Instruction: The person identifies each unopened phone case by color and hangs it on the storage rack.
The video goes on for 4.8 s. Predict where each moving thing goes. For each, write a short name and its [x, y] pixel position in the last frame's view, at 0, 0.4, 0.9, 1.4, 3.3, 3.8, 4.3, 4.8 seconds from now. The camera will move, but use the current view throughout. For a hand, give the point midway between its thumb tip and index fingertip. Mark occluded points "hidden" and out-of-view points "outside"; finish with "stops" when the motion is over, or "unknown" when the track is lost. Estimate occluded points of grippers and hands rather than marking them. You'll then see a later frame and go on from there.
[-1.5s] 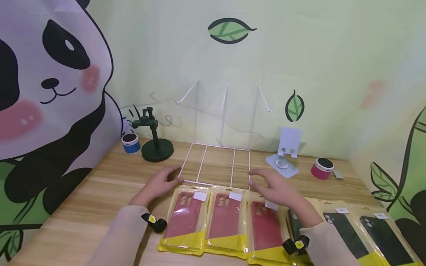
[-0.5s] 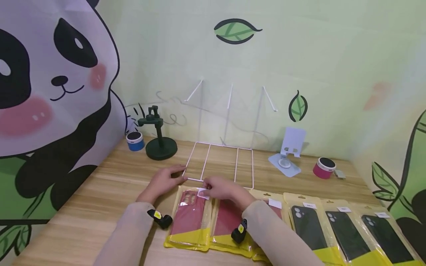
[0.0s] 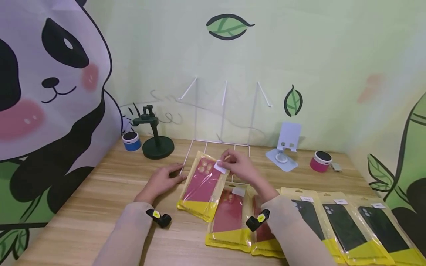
red phone case in yellow packet: [203, 186] [212, 159] [223, 134] [223, 132] [224, 114] stops
right hand: [216, 161] [228, 136] [231, 107] [231, 108] [235, 99] [243, 132] [234, 178] [235, 185]

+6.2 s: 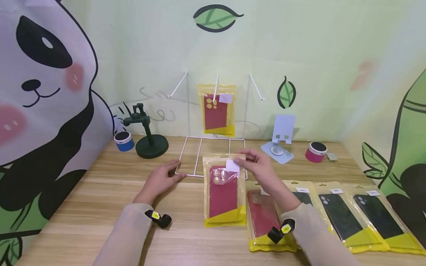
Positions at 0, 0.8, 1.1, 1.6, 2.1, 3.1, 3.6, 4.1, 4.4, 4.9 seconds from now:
red phone case in yellow packet: [224, 190] [215, 127] [216, 124] [214, 117] stops
red phone case in yellow packet: [266, 214] [266, 214] [266, 214] [266, 214] [266, 214] [267, 214] [266, 208] [261, 192] [257, 183] [245, 160]
right hand: [231, 155] [221, 102] [222, 99] [226, 98] [242, 131] [262, 183] [261, 173] [264, 158] [264, 152] [256, 136]

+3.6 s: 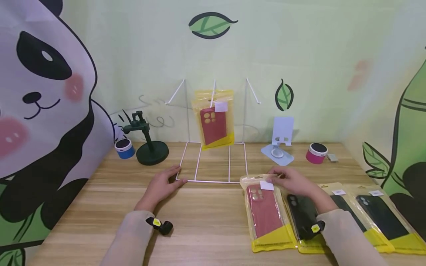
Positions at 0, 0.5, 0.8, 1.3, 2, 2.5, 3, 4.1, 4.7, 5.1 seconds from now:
red phone case in yellow packet: [267, 211] [261, 195] [257, 187] [244, 163] [213, 136] [212, 132] [211, 129] stops
black phone case in yellow packet: [304, 217] [304, 217] [304, 217] [304, 217] [304, 217] [304, 217] [304, 217] [304, 217] [306, 210] [297, 182]
right hand: [262, 176] [263, 161] [263, 155] [254, 139] [221, 110] [219, 109] [226, 108] [296, 182] [299, 178] [300, 154]

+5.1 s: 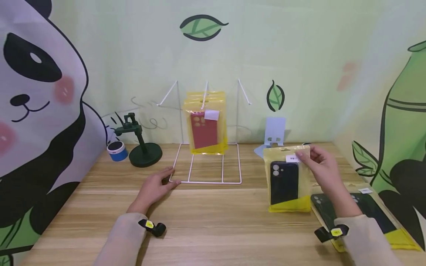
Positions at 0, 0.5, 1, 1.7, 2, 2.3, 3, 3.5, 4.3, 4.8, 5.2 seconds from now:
black phone case in yellow packet: [286, 180] [260, 144] [246, 131] [244, 122] [243, 122] [243, 122] [243, 122] [243, 122] [243, 122] [243, 122] hidden
black phone case in yellow packet: [334, 216] [334, 216] [334, 216] [334, 216] [334, 216] [334, 216] [334, 216] [334, 214] [301, 186] [265, 151] [246, 135]
right hand: [291, 153] [267, 114] [255, 108] [258, 105] [266, 116] [282, 139] [311, 181] [314, 182] [307, 158] [271, 131] [259, 111]

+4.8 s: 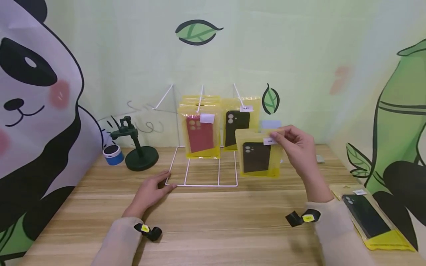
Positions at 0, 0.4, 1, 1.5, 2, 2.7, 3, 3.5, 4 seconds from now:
black phone case in yellow packet: [258, 154] [241, 138] [238, 132] [237, 131] [244, 130] stops
black phone case in yellow packet: [367, 216] [367, 216] [367, 216] [367, 216] [367, 216] [367, 216] [359, 213] [342, 216] [332, 207]
right hand: [266, 134] [254, 114] [249, 111] [250, 112] [258, 121] [326, 174] [335, 185] [321, 194] [317, 181]

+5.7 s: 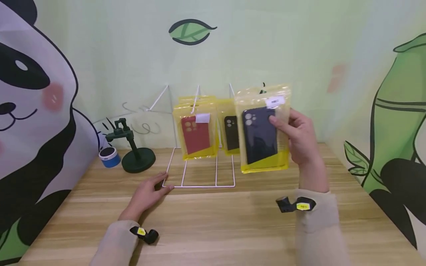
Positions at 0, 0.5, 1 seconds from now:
black phone case in yellow packet: [263, 132] [249, 140] hidden
right hand: [265, 117] [248, 125] unknown

